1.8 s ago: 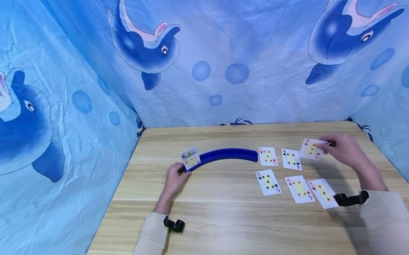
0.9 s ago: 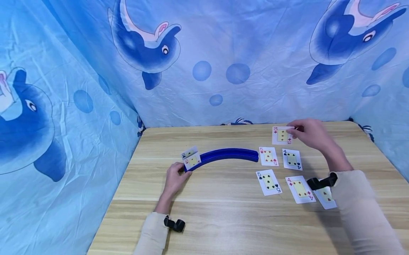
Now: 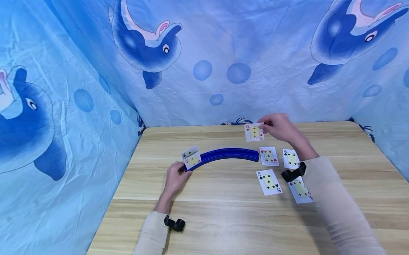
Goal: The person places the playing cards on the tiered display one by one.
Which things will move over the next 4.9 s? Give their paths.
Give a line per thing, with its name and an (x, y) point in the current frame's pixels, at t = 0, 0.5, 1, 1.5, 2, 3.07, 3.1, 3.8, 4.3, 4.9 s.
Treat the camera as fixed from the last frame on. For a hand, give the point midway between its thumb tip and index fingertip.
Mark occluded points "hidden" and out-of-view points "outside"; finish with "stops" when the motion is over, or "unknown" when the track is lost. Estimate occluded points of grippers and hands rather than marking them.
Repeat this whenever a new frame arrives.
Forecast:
three of diamonds playing card: (254, 132) (240, 133) (227, 136) (218, 140) (209, 142) (207, 145) stops
right hand: (256, 125) (241, 127) (227, 129) (217, 133) (209, 135) (207, 139) (207, 139) (209, 140) (218, 133) (248, 131)

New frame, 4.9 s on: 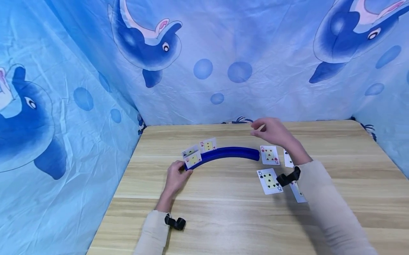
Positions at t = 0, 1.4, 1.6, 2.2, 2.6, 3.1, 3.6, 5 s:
right hand: (249, 130) (305, 158) (310, 164) (317, 182) (320, 191) (322, 201) (323, 201) (321, 195)

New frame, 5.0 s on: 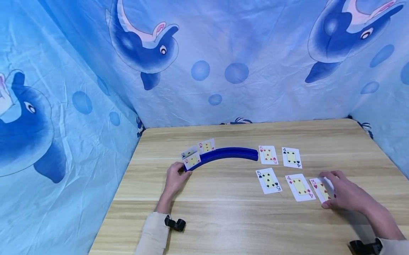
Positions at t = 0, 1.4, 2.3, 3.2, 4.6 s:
three of hearts playing card: (325, 191) (336, 185) (316, 160) (290, 146) (247, 141)
right hand: (319, 193) (342, 181) (325, 157) (295, 142) (248, 135)

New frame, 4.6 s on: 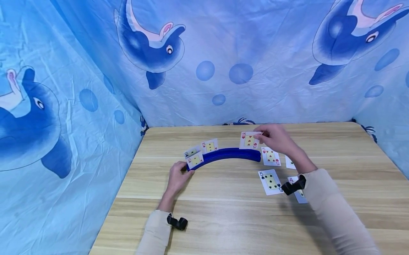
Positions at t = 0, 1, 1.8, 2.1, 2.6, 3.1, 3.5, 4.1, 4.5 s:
three of hearts playing card: (251, 141) (226, 142) (215, 149) (213, 151) stops
right hand: (252, 135) (226, 137) (215, 143) (213, 145) (211, 147) (211, 150) (219, 143) (247, 134) (265, 135)

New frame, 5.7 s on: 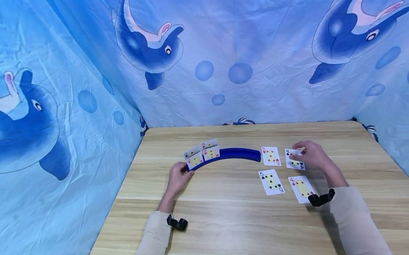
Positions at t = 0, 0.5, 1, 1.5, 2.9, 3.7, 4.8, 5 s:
four of spades playing card: (295, 159) (295, 158) (294, 158) (294, 158) (294, 155) (297, 156) (285, 142) (279, 138)
right hand: (290, 153) (287, 160) (288, 163) (288, 163) (290, 155) (298, 151) (290, 137) (284, 132)

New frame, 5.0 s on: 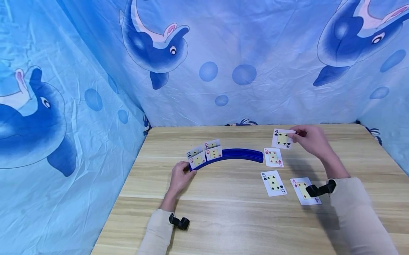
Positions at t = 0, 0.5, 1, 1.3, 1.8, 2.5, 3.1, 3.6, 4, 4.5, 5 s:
four of spades playing card: (282, 139) (268, 133) (253, 131) (245, 133) (234, 137) (230, 141) (230, 141) stops
right hand: (287, 134) (272, 127) (256, 126) (248, 127) (235, 131) (230, 135) (231, 135) (230, 139) (233, 138) (253, 130) (281, 145)

